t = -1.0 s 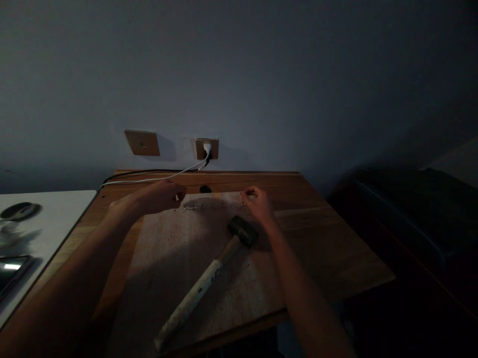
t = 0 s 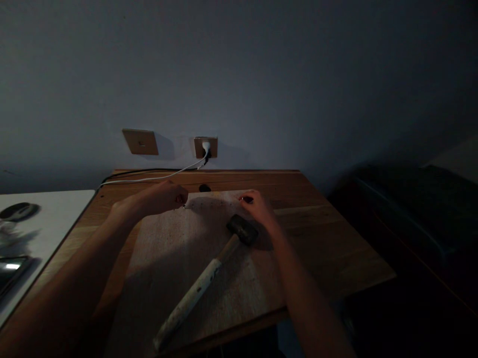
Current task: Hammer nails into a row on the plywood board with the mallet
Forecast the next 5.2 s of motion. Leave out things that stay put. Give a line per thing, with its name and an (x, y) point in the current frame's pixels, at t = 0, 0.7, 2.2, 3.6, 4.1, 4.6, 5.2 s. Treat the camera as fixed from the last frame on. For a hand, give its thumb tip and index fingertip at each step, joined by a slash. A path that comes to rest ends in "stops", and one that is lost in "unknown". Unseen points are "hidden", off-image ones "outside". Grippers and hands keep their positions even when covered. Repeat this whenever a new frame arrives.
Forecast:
left hand: (175, 203)/(181, 207) (176, 204)/(183, 208) (189, 181)/(185, 182) (193, 205)/(191, 206) (190, 175)/(182, 182) (203, 193)/(201, 196) (202, 202)/(200, 204)
right hand: (242, 202)/(237, 200) (239, 203)/(236, 202) (241, 184)/(243, 190) (228, 175)/(230, 188) (206, 205)/(212, 207) (210, 193)/(213, 197) (215, 178)/(221, 192)

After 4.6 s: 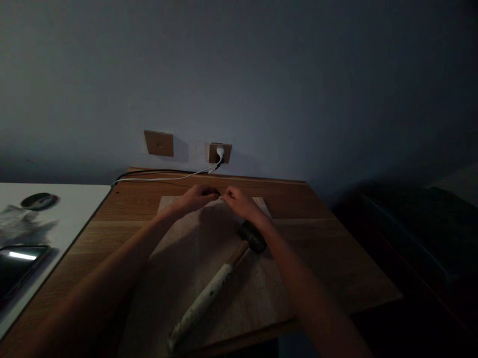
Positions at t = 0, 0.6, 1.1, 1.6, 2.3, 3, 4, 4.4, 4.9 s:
bunch of small metal nails: hidden hidden (218, 202) (218, 204) (215, 212) (213, 221) (208, 227) stops
left hand: (217, 197)/(214, 200) (214, 206)/(211, 207) (224, 192)/(225, 198) (225, 188)/(223, 199) (210, 227)/(217, 228) (204, 221)/(215, 228) (199, 235)/(212, 220) (201, 232)/(210, 229) (220, 238)/(223, 233)
right hand: (223, 197)/(226, 201) (231, 184)/(236, 198) (211, 180)/(219, 195) (214, 182)/(214, 196) (259, 207)/(258, 212) stops

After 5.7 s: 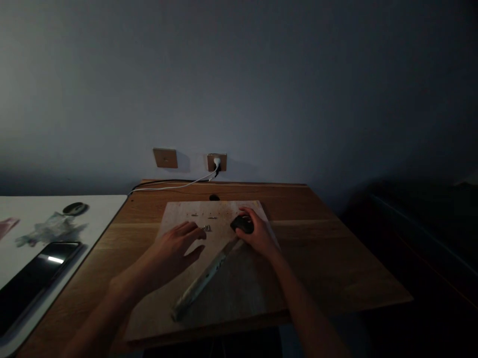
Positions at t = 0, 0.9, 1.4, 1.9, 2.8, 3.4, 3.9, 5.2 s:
black mallet with white handle: (219, 261) (150, 264) (150, 264) (150, 264) (150, 264) (254, 268) (291, 252) (292, 248)
plywood board: (212, 258) (211, 256) (160, 258) (170, 257) (232, 263) (232, 259) stops
left hand: (201, 244)/(205, 240) (147, 320)/(154, 296) (58, 334)/(79, 310) (64, 330)/(87, 304) (167, 297)/(171, 289) (202, 242)/(207, 241) (209, 226)/(215, 227) (258, 215)/(268, 215)
right hand: (237, 229)/(239, 210) (268, 258)/(273, 238) (221, 269)/(225, 243) (229, 267)/(227, 251) (297, 273)/(288, 260) (245, 261)/(244, 268) (279, 251)/(287, 231) (283, 248)/(289, 235)

